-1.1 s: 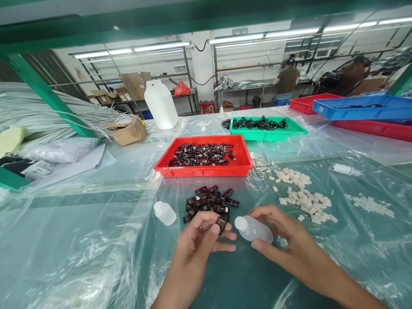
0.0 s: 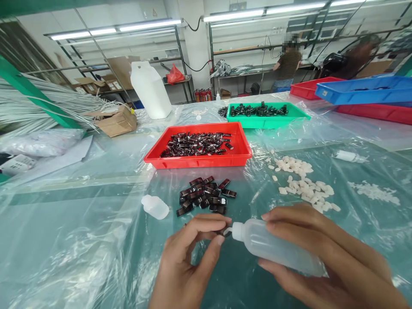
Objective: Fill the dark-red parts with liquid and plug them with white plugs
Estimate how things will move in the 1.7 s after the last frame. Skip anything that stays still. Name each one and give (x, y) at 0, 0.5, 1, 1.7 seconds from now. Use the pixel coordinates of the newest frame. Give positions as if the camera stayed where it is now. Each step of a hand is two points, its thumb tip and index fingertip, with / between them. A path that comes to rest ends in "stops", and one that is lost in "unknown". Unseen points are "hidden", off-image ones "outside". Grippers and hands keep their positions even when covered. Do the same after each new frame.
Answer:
translucent squeeze bottle with nozzle: (280, 246) (282, 249) (286, 251) (291, 254)
small dark-red part: (223, 230) (225, 232) (228, 234) (232, 238)
left hand: (220, 234)/(226, 230) (222, 236)/(230, 233) (221, 239)/(232, 234) (224, 239)/(236, 237)
right hand: (257, 246)/(253, 217) (275, 251)/(270, 233) (279, 250)/(269, 234) (286, 249)/(275, 234)

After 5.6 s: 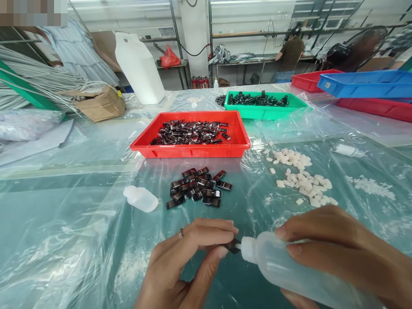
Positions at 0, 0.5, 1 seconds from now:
small dark-red part: (232, 245) (228, 245) (223, 251)
left hand: (216, 247)/(234, 243) (227, 250)/(232, 246) (228, 250)/(239, 247)

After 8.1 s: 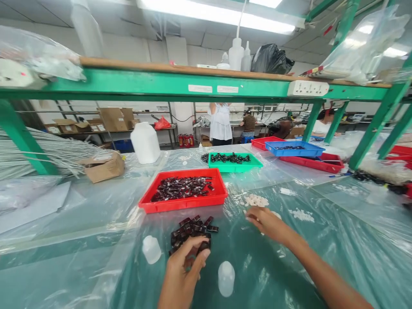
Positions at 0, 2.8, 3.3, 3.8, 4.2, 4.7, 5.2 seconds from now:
small dark-red part: (202, 248) hidden hidden (191, 252) (201, 254) (216, 265) (218, 272)
small off-white insert: hidden (213, 248) (203, 249) (194, 250) (209, 250) hidden hidden
small white plug: hidden hidden hidden hidden hidden (225, 257) (227, 269)
right hand: (241, 221)/(242, 218) (227, 266)/(216, 244) (282, 191)/(283, 188) (282, 204)/(284, 201) (261, 205)/(262, 208) (226, 251)/(228, 262) (226, 264)/(230, 271)

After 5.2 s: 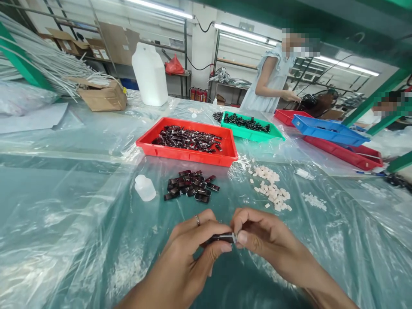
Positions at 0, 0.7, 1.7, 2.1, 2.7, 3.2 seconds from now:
translucent squeeze bottle with nozzle: (223, 236) (223, 236) (223, 236) (223, 236) (223, 236) (237, 222)
right hand: (236, 235)/(237, 241) (240, 235)/(243, 241) (256, 175)/(253, 181) (267, 186)/(259, 185) (231, 224)/(228, 214) (232, 243)/(230, 216)

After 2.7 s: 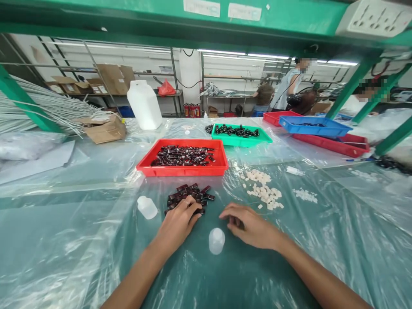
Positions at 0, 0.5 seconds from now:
translucent squeeze bottle with nozzle: (216, 241) (226, 225)
right hand: (223, 228)/(221, 220) (221, 244)/(219, 221)

